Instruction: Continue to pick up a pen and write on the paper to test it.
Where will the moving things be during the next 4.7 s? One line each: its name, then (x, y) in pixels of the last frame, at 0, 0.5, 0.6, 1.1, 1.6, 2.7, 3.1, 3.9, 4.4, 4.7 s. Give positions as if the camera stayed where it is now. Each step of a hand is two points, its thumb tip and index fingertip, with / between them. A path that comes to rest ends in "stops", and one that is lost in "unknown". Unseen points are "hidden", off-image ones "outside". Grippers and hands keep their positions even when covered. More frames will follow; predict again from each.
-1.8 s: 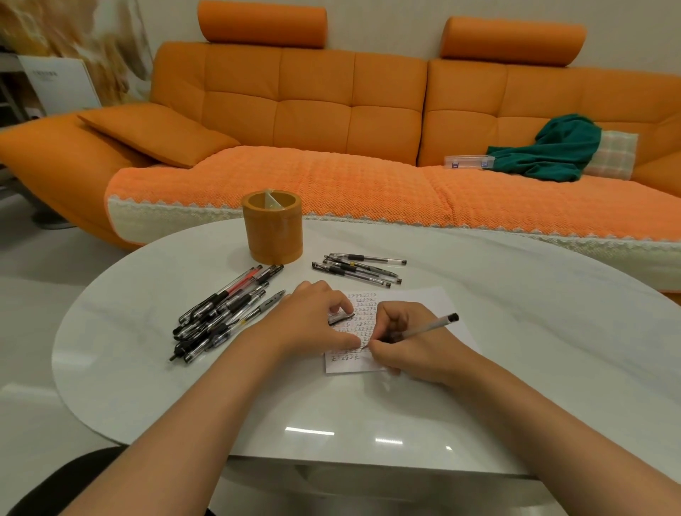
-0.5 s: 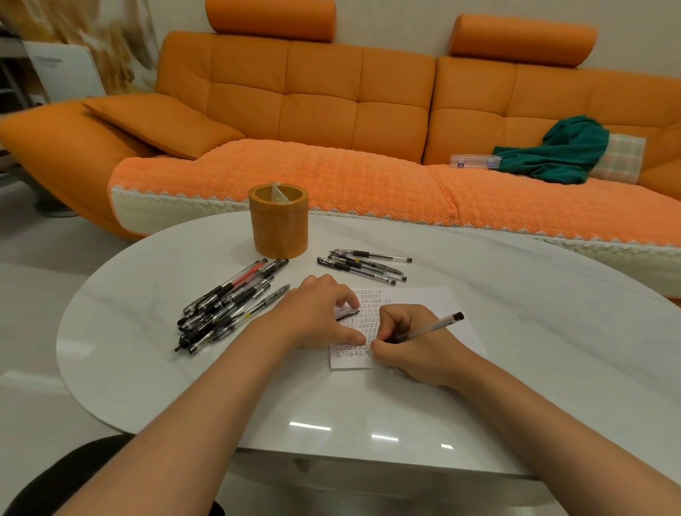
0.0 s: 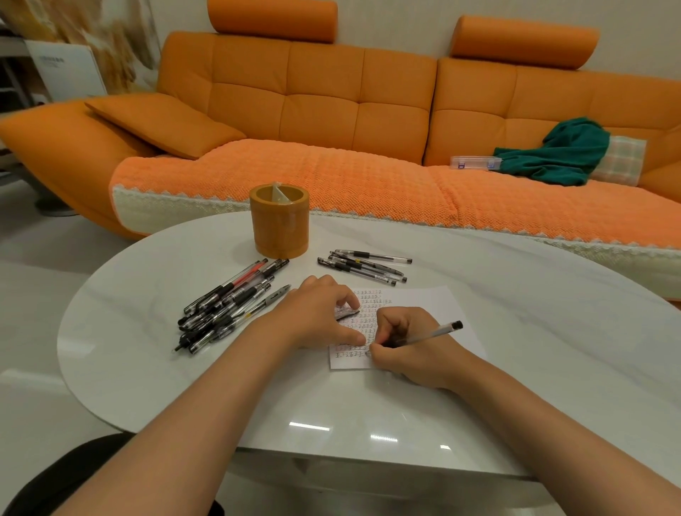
clear gel pen with black grip: (421, 336) (420, 334) (423, 331) (430, 303) (421, 291) (423, 311) (367, 291) (334, 268) (353, 270) (353, 270)
gray retractable pen: (255, 309) (255, 309) (255, 309) (255, 309) (255, 309) (255, 309) (264, 304) (282, 296) (307, 292) (353, 289)
clear pen cap with black clip: (346, 314) (346, 314) (346, 313) (347, 314) (352, 298) (378, 325) (334, 285) (311, 263) hidden hidden
left hand: (369, 336)/(363, 301) (368, 337)/(363, 301) (368, 337)/(363, 301) (350, 314)/(347, 292) (342, 294)/(343, 288) (383, 319)/(375, 323) (336, 276)/(333, 273) (278, 288)/(281, 289) (302, 244)/(306, 239) (340, 258)/(341, 249)
right hand: (373, 349)/(386, 350) (375, 352)/(388, 350) (377, 347)/(389, 348) (415, 295)/(388, 277) (400, 289)/(389, 280) (360, 321)/(412, 328) (383, 296)/(370, 288) (355, 269)/(351, 260) (348, 298)/(333, 267) (362, 322)/(350, 312)

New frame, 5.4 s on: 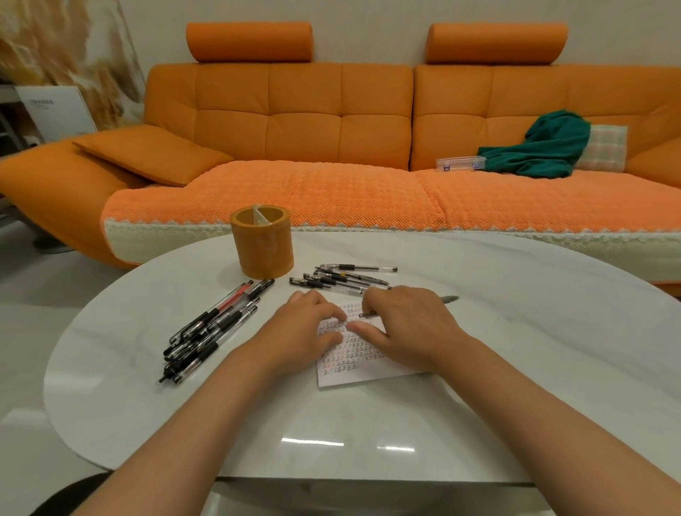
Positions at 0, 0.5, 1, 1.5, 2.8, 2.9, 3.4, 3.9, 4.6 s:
gray retractable pen: (410, 306) (405, 319) (391, 328) (405, 324) (401, 344) (401, 347) (402, 345) (402, 346) (405, 329)
left hand: (347, 330)/(350, 311) (344, 330)/(348, 311) (350, 336)/(348, 312) (349, 337)/(346, 309) (356, 355)/(347, 308) stops
right hand: (350, 319)/(368, 314) (353, 336)/(362, 330) (357, 303)/(362, 299) (372, 328)/(364, 325) (362, 362)/(374, 361) (362, 364)/(374, 363) (361, 362)/(374, 362) (360, 364)/(373, 364) (364, 328)/(362, 329)

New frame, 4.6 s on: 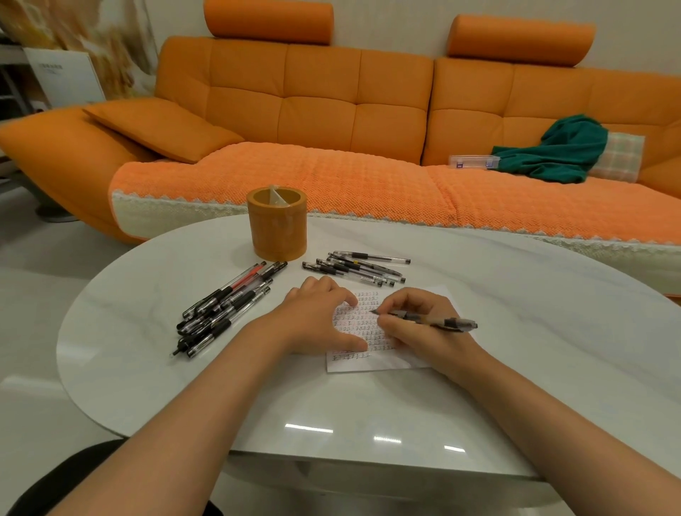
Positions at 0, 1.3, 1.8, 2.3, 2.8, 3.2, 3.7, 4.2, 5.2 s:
gray retractable pen: (426, 319) (345, 278) (342, 277) (345, 279) stops
clear gel pen with black grip: (231, 322) (231, 322) (234, 309) (297, 287) (351, 287) (385, 296) (406, 307) (414, 315) (407, 326)
clear pen cap with black clip: hidden hidden hidden hidden (316, 292) (345, 298) (360, 307) (356, 312) (346, 319)
left hand: (369, 342)/(360, 297) (252, 289)/(254, 281) (262, 290)/(274, 287) (309, 281)/(317, 274) (330, 293)/(334, 286) (357, 301)/(357, 304) (367, 311)/(361, 309) (363, 310)/(360, 312) (362, 329)/(358, 310)
right hand: (381, 316)/(380, 317) (352, 279)/(335, 265) (346, 274)/(336, 264) (325, 284)/(315, 265) (396, 283)/(388, 284) (373, 307)/(363, 291) (371, 308)/(370, 312) (365, 310)/(376, 322) (395, 297)/(366, 279)

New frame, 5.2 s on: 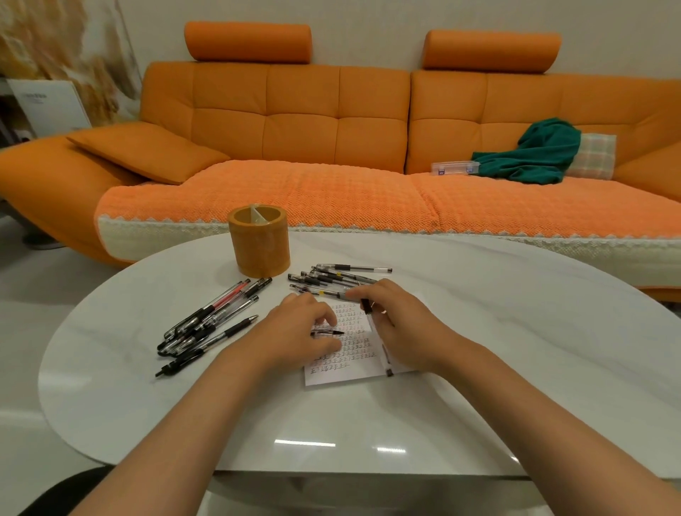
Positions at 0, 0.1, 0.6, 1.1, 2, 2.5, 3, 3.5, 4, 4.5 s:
clear gel pen with black grip: (378, 336) (385, 323) (399, 332) (401, 339) (403, 346) (404, 347) (410, 333) (396, 312) (386, 317) (381, 318)
clear pen cap with black clip: (328, 332) (327, 333) (328, 333) (328, 332) (329, 333) (329, 333) (328, 333) (332, 331) (335, 318) (348, 324)
left hand: (344, 340)/(340, 322) (344, 342)/(340, 320) (345, 346)/(340, 319) (350, 353)/(339, 320) (350, 354)/(340, 320) (351, 354)/(341, 319) (350, 354)/(340, 319) (333, 330)/(336, 312) (327, 316)/(335, 314) (344, 319)/(348, 330)
right hand: (373, 307)/(345, 291) (357, 321)/(344, 303) (361, 354)/(363, 352) (360, 358)/(367, 358) (359, 363)/(372, 362) (357, 363)/(370, 363) (363, 353)/(373, 352) (380, 300)/(361, 283) (371, 316)/(357, 311) (366, 318)/(346, 314)

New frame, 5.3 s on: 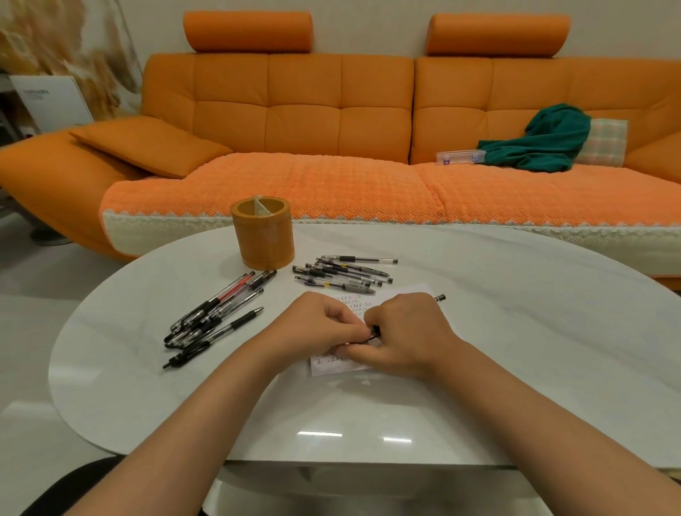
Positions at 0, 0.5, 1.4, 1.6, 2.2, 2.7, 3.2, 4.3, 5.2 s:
clear gel pen with black grip: (402, 318) (402, 317) (375, 304) (371, 316) (366, 311) (324, 285) (321, 286) (328, 292) (328, 292)
black retractable pen: (214, 337) (214, 337) (214, 337) (214, 337) (214, 337) (212, 324) (210, 312) (356, 297) (388, 312)
clear pen cap with black clip: (365, 337) (363, 332) (344, 306) (344, 317) (330, 307) (296, 280) (292, 284) hidden hidden
left hand: (367, 335)/(365, 336) (366, 326)/(362, 331) (341, 304)/(347, 311) (339, 316)/(344, 324) (323, 306)/(329, 281) (251, 311)/(258, 306) (257, 304)/(265, 296) (329, 282)/(323, 271) (350, 328)/(351, 302)
right hand: (342, 339)/(393, 337) (344, 329)/(390, 336) (363, 310)/(357, 302) (357, 317)/(355, 317) (365, 313)/(358, 308) (325, 282)/(323, 282) (317, 282)/(317, 270) (368, 304)/(353, 296) (356, 342)/(385, 339)

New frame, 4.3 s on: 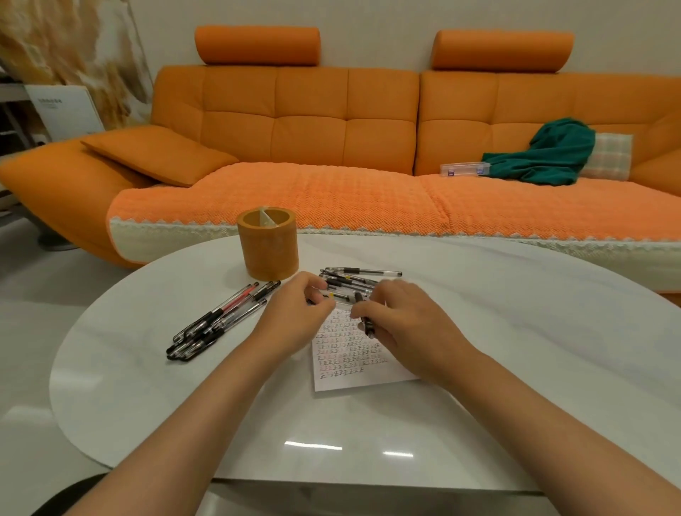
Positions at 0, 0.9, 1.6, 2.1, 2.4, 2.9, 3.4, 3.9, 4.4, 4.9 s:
black retractable pen: (362, 313) (393, 329) (404, 326) (403, 335) (406, 347) (402, 353) (404, 358) (405, 357) (405, 357) (407, 344)
left hand: (334, 295)/(328, 283) (355, 342)/(356, 315) (356, 345)/(356, 317) (359, 350)/(359, 319) (365, 357)/(358, 319) stops
right hand: (372, 318)/(358, 310) (360, 357)/(390, 354) (387, 290)/(371, 298) (375, 346)/(372, 349) (373, 364)/(381, 366) (368, 365)/(382, 368) (369, 367)/(385, 368) (371, 367)/(385, 368) (370, 370)/(388, 369) (375, 329)/(375, 334)

